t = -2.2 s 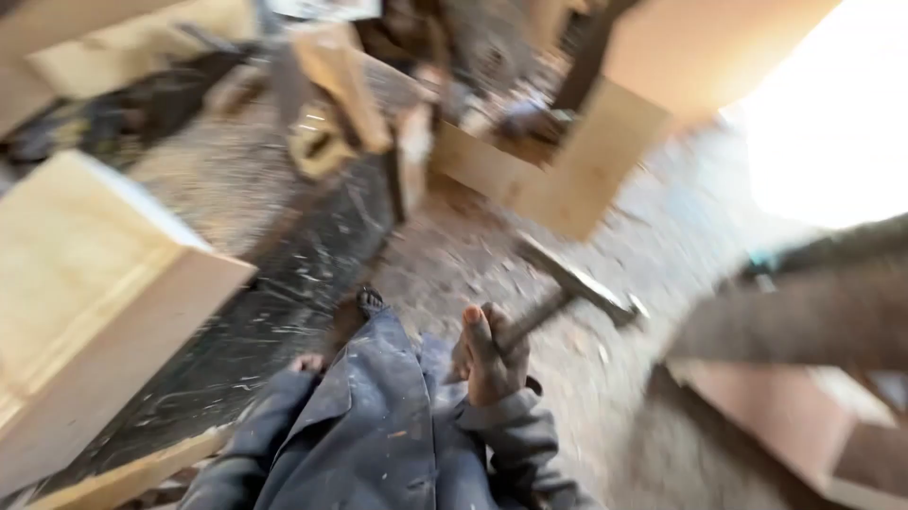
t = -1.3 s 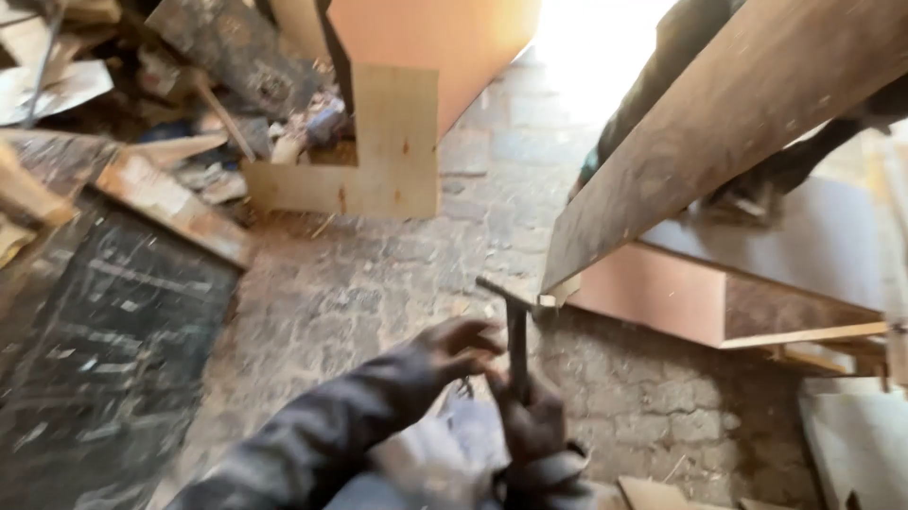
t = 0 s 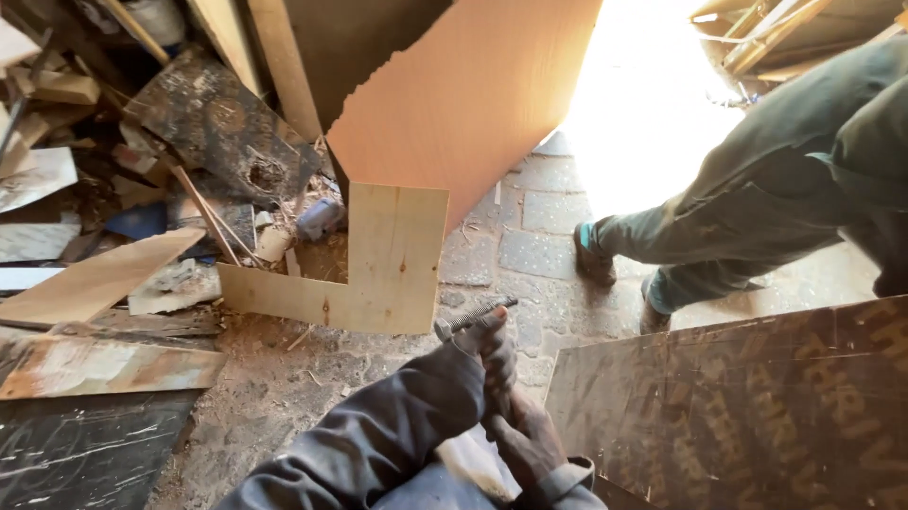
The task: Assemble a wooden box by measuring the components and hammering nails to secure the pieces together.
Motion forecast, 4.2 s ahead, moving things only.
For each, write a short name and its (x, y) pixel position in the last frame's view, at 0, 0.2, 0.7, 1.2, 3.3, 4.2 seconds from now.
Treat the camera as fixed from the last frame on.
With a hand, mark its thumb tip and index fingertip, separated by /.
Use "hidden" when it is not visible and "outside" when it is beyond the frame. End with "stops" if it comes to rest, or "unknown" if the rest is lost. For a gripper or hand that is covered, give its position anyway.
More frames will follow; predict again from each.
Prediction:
metal hammer: (485, 344) (522, 288) (672, 126) (776, 78) (764, 277) (774, 271)
left hand: (503, 310)/(483, 356) (542, 241)/(533, 277) (690, 98)/(693, 108) (795, 78)/(778, 95) (736, 264)/(746, 270) (742, 266)/(739, 266)
right hand: (486, 420)/(495, 427) (515, 339)/(516, 342) (666, 171)/(657, 176) (762, 114)/(755, 113) (760, 268)/(756, 266) (772, 263)/(766, 261)

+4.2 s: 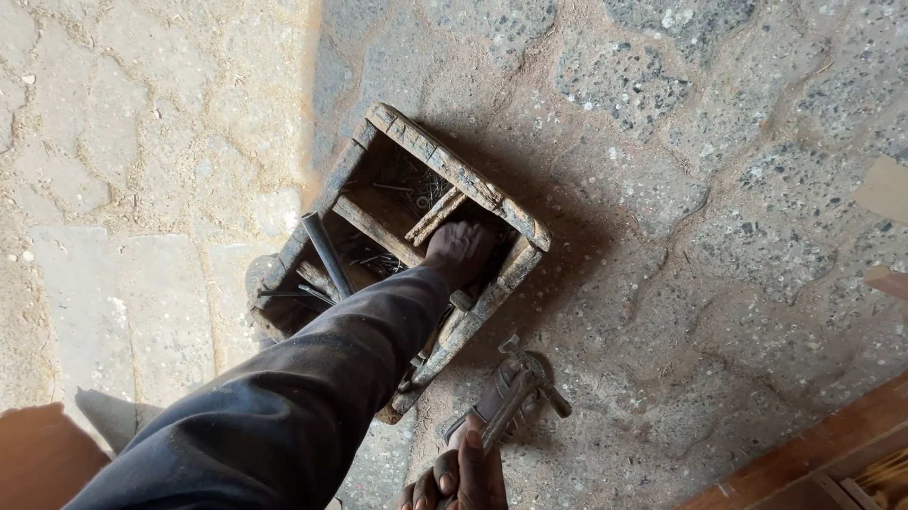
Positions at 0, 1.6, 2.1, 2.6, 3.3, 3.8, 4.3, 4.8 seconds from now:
metal hammer: (511, 404) hidden hidden hidden hidden outside outside outside

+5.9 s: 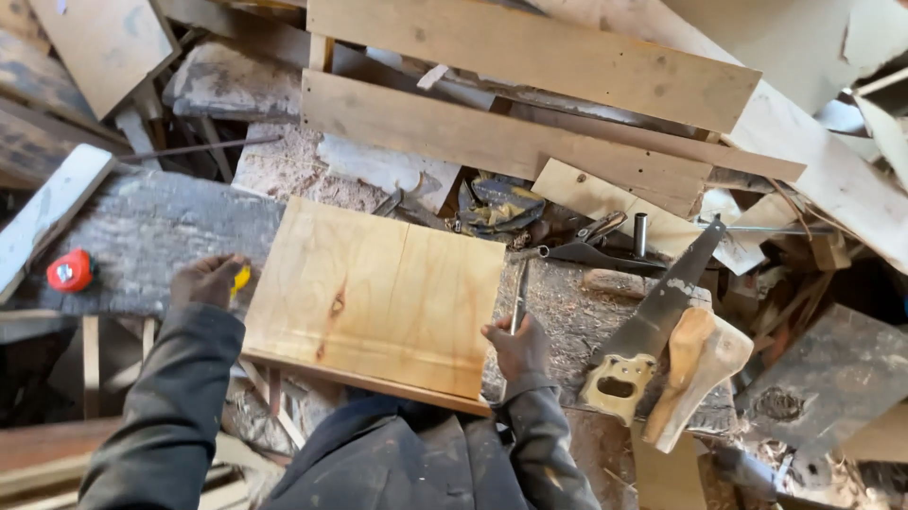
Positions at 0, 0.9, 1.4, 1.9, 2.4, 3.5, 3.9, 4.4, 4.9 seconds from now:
metal hammer: (521, 288) (513, 286) (517, 292) (520, 304) (520, 298) (511, 338) (516, 351) (497, 342) (548, 334)
left hand: (246, 260)/(244, 260) (259, 270)/(263, 275) (335, 250)/(336, 237) (484, 318)/(493, 315) (481, 320)/(492, 312) (481, 318)/(487, 313) (483, 317)/(487, 312) (478, 292)/(485, 285) (476, 291)/(483, 283)
right hand: (486, 329)/(502, 330) (486, 332)/(494, 328) (488, 338)/(496, 334) (486, 340)/(500, 343) (486, 335)/(502, 342) (517, 374)/(500, 399) (516, 387)/(501, 406) (506, 369)/(504, 366) (545, 373)/(525, 399)

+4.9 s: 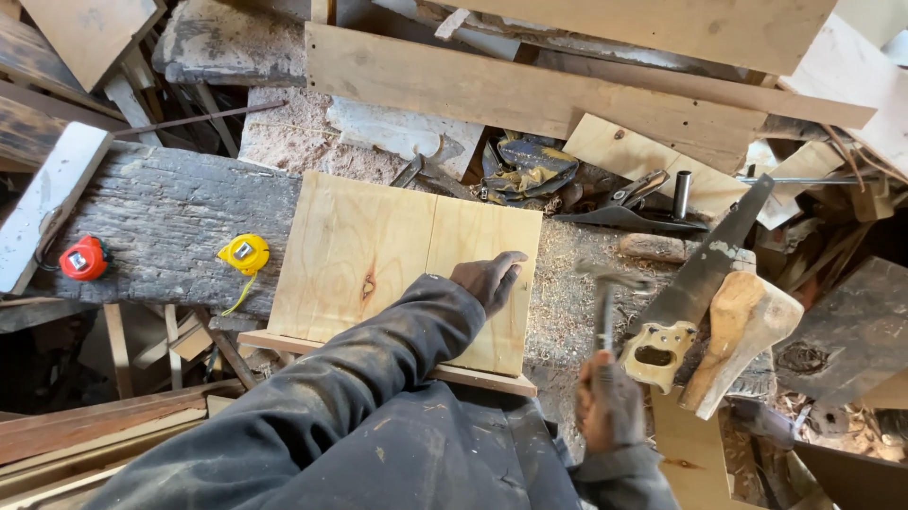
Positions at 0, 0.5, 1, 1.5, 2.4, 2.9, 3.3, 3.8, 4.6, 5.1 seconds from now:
metal hammer: (606, 312) (583, 265) (558, 279) (548, 278) (592, 304) (578, 342) (570, 321) (579, 348) (578, 345) (553, 332)
right hand: (605, 354)/(582, 381) (582, 319)/(593, 317) (574, 319)/(579, 301) (565, 333)/(569, 302) (588, 350)/(573, 355) (584, 365)/(571, 393) (580, 337)/(558, 376) (576, 359)/(558, 390) (581, 367)/(575, 388) (559, 368)/(567, 365)

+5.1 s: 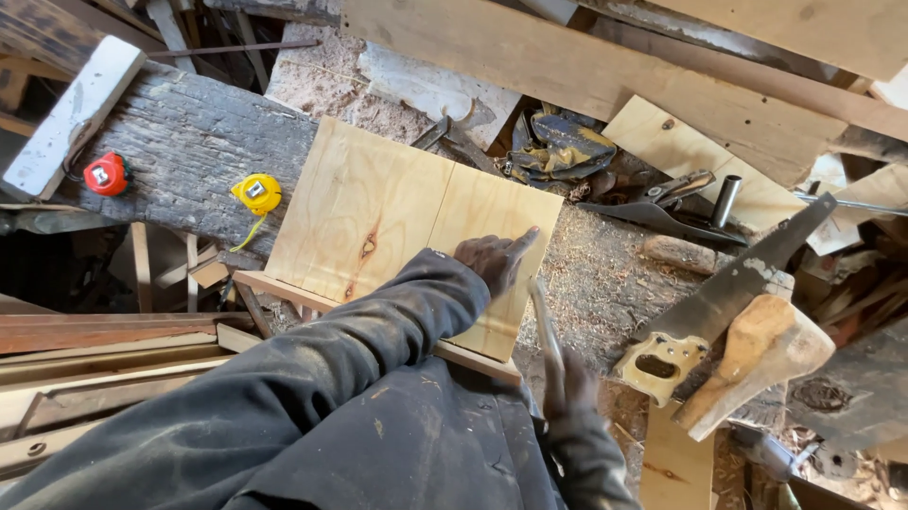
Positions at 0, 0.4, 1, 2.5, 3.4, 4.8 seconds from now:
metal hammer: (548, 329) (544, 311) (650, 390) (542, 274) (502, 241) (472, 269)
left hand: (516, 256)/(535, 226) (517, 256)/(536, 227) (515, 260)/(534, 230) (503, 249)/(521, 237) (463, 280)/(467, 276) (425, 147)/(429, 149)
right hand: (546, 366)/(555, 364) (559, 354)/(552, 369) (598, 393)/(600, 355) (497, 313)/(503, 312) (481, 276)/(481, 303) (450, 302)/(446, 316)

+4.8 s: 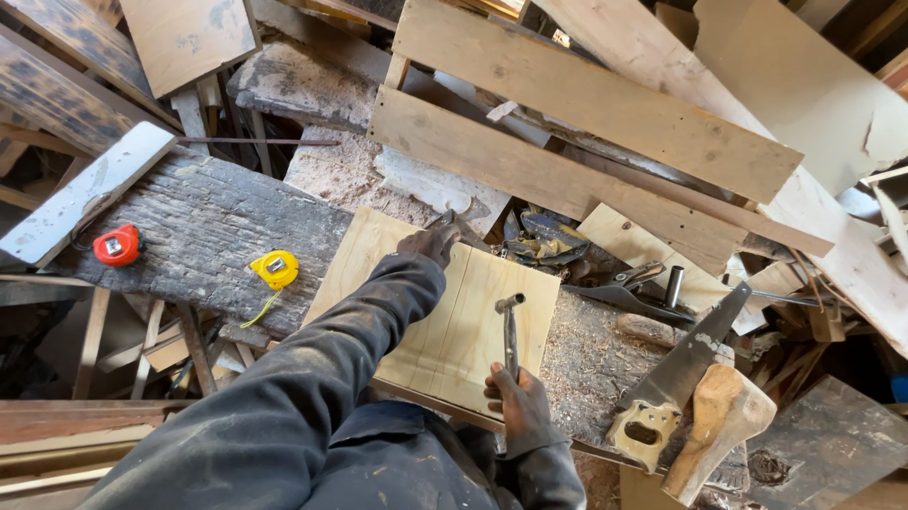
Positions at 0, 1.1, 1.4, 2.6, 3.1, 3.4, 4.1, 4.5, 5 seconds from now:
metal hammer: (511, 334) (500, 326) (498, 314) (495, 248) (497, 233) (490, 239) (509, 239) (579, 238) (586, 259)
left hand: (456, 234)/(456, 237) (464, 243)/(464, 242) (467, 244)/(465, 243) (459, 244)/(464, 241) (456, 244)/(462, 240) (449, 245)/(453, 225) (448, 244)/(454, 218) (446, 240)/(449, 215) (436, 225)/(440, 210)
right hand: (495, 364)/(487, 377) (486, 355)/(481, 368) (486, 343)/(491, 366) (495, 280)/(479, 293) (500, 266)/(484, 285) (492, 272)/(479, 293) (499, 277)/(486, 288) (519, 278)/(509, 286) (528, 277)/(498, 294)

